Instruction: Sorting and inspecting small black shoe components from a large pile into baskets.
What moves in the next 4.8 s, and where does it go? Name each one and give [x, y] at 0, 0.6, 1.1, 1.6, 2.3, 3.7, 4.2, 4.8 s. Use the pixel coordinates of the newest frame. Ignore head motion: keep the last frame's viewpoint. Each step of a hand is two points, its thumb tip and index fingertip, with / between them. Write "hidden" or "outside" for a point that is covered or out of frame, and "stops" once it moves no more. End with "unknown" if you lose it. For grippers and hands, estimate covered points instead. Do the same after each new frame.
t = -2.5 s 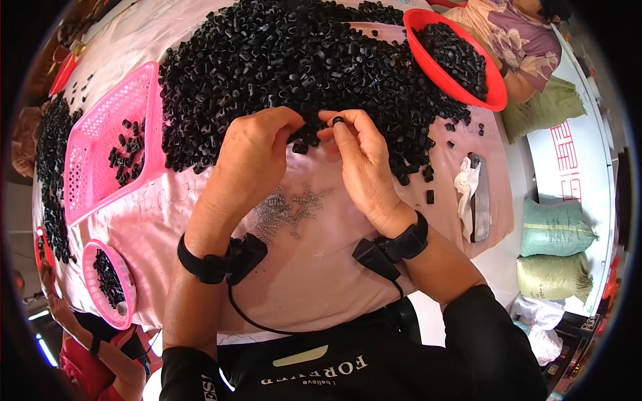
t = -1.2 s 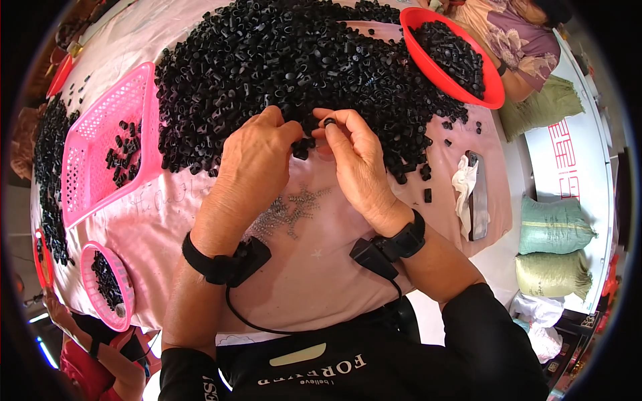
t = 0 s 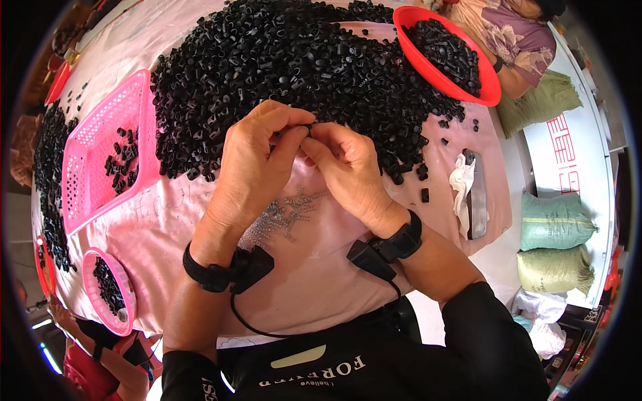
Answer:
left hand: [296, 129]/[306, 117] [302, 139]/[312, 118] [305, 153]/[307, 118] [305, 140]/[302, 110] [267, 142]/[274, 133] [272, 144]/[273, 131] [284, 149]/[284, 134] [297, 157]/[300, 138]
right hand: [304, 143]/[302, 140] [315, 130]/[305, 136] [310, 134]/[301, 144] [318, 128]/[305, 145] [332, 118]/[326, 105] [321, 127]/[309, 111] [320, 127]/[309, 110] [327, 123]/[316, 106]

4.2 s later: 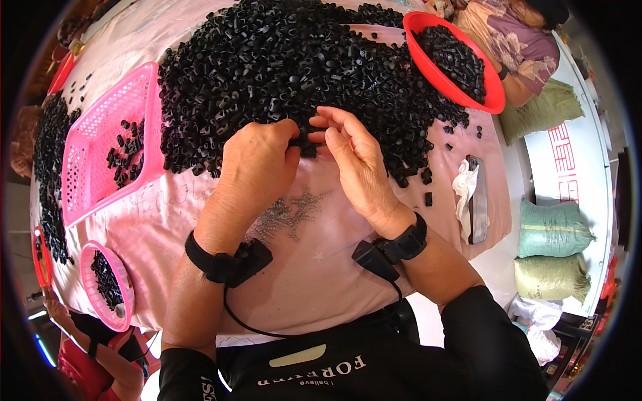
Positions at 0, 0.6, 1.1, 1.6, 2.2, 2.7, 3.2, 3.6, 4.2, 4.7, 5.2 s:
left hand: [290, 148]/[291, 133] [303, 156]/[307, 138] [291, 142]/[296, 124] [282, 149]/[283, 142] [293, 149]/[304, 126] [291, 154]/[300, 138] [280, 148]/[282, 137] [278, 141]/[281, 132] [248, 143]/[251, 135] [273, 162]/[270, 154] [294, 143]/[296, 134]
right hand: [328, 128]/[318, 110] [335, 123]/[324, 106] [338, 124]/[328, 104] [338, 122]/[329, 104] [338, 124]/[329, 104] [336, 126]/[327, 108] [334, 128]/[322, 113] [332, 132]/[320, 116] [314, 157]/[316, 142] [321, 142]/[318, 127] [305, 149]/[302, 138]

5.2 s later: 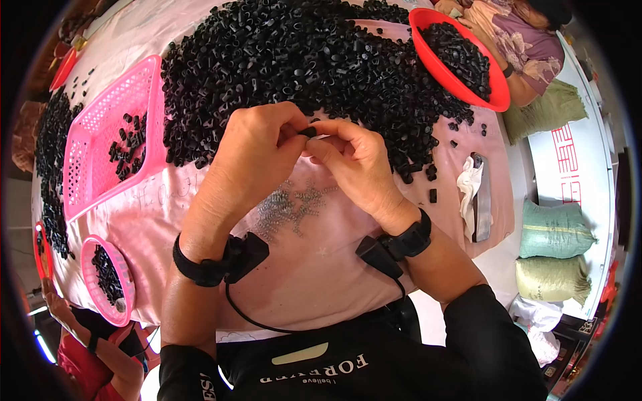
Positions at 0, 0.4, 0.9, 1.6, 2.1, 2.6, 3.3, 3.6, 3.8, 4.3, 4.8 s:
small black plastic housing: [308, 132] [332, 121] [333, 119] [316, 136] [318, 135] [310, 146] [305, 147] [303, 148] [303, 147] [307, 144] [311, 138]
small metal spring: hidden hidden hidden [307, 149] [304, 151] [300, 150] [293, 142] [297, 142] [299, 142] hidden hidden
left hand: [298, 137]/[299, 128] [299, 176]/[308, 172] [293, 173]/[299, 169] [295, 147]/[297, 140] [294, 153]/[299, 143] [287, 145]/[287, 147] [279, 145]/[289, 134] [284, 143]/[296, 134] [286, 143]/[301, 133] [295, 137]/[308, 129] [295, 133]/[305, 126]
right hand: [309, 143]/[306, 132] [325, 123]/[326, 115] [331, 123]/[327, 117] [311, 142]/[313, 133] [311, 143]/[313, 130] [303, 156]/[305, 140] [303, 158]/[299, 148] [303, 159]/[299, 148] [302, 158]/[299, 147] [306, 151]/[302, 145] [308, 147]/[304, 141]

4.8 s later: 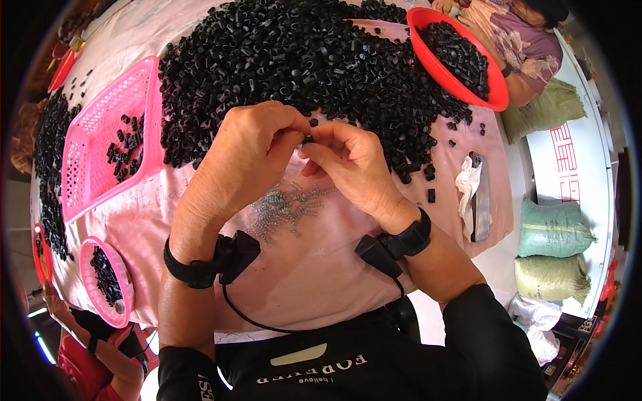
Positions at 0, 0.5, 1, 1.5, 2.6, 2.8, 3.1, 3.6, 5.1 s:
small black plastic housing: [308, 139] [312, 141] [335, 120] [333, 123] [343, 115] [351, 112] [347, 114] [335, 119] [312, 132]
small black plastic insert: hidden hidden hidden hidden hidden hidden [303, 149] [296, 151] [309, 137]
left hand: [292, 134]/[302, 127] [296, 135]/[294, 134] [265, 134]/[269, 134] [266, 147]/[272, 147] [275, 147]/[284, 137] [288, 146]/[296, 137] [282, 149]/[292, 138] [290, 156]/[300, 145] [301, 130]/[313, 118]
right hand: [305, 148]/[302, 142] [305, 149]/[305, 141] [332, 122]/[325, 120] [327, 126]/[324, 125] [341, 117]/[332, 114] [347, 114]/[338, 111] [345, 115]/[339, 113] [334, 123]/[326, 117] [314, 135]/[304, 131]

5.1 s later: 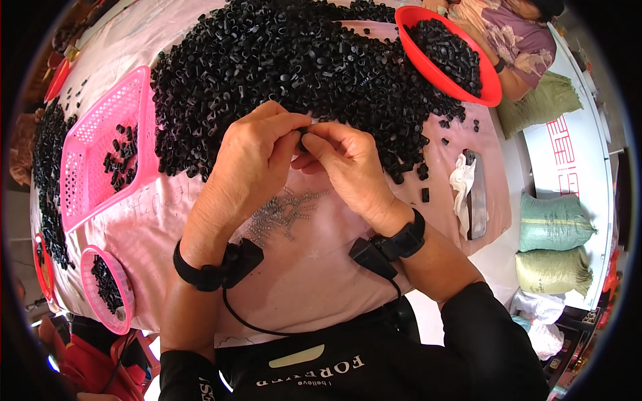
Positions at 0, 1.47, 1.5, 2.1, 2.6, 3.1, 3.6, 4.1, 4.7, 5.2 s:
small black plastic housing: [302, 135] [132, 98] [126, 105] hidden hidden hidden hidden hidden hidden hidden
small black plastic housing: hidden hidden hidden hidden hidden [292, 149] [304, 136] [300, 141] [298, 156] [299, 154]
left hand: [291, 133]/[303, 121] [152, 91]/[140, 78] [132, 98]/[119, 83] [250, 158]/[253, 144] [245, 160]/[251, 147] [284, 155]/[292, 146] [246, 170]/[256, 162] [268, 170]/[270, 165] [274, 155]/[281, 149] [270, 157]/[276, 151]
right hand: [304, 138]/[295, 134] [326, 120]/[313, 127] [325, 121]/[314, 127] [308, 135]/[295, 135] [311, 133]/[301, 132] [299, 150]/[293, 141] [307, 140]/[292, 131] [303, 146]/[293, 141] [296, 167]/[294, 148] [293, 166]/[293, 149]

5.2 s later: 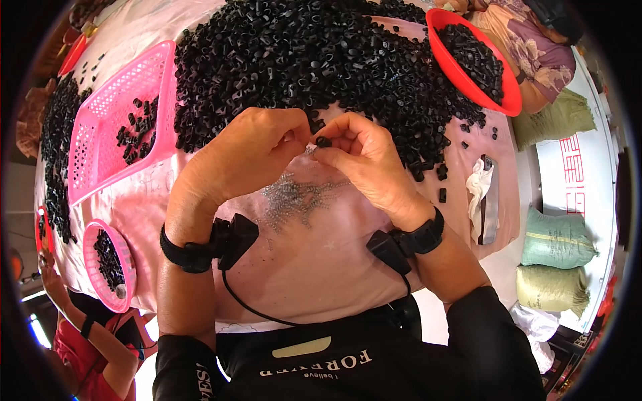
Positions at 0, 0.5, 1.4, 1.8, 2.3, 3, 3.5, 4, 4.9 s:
small black plastic housing: [323, 142] [326, 138] [320, 148] [322, 139] [320, 136] [322, 134] [323, 134] [324, 137] [335, 122]
small metal spring: [310, 148] [310, 149] [301, 148] [308, 132] [315, 128] hidden hidden hidden hidden
left hand: [295, 142]/[301, 137] [304, 149]/[309, 142] [294, 135]/[293, 139] [293, 131]/[300, 126] [309, 125]/[317, 116] [309, 126]/[317, 120] [307, 127]/[305, 125] [308, 131]/[304, 135] [283, 144]/[293, 136]
right hand: [317, 153]/[318, 137] [319, 149]/[325, 134] [318, 154]/[321, 143] [318, 147]/[321, 134] [317, 146]/[317, 132] [321, 143]/[315, 119] [322, 141]/[314, 121] [322, 147]/[317, 135] [332, 130]/[328, 116]

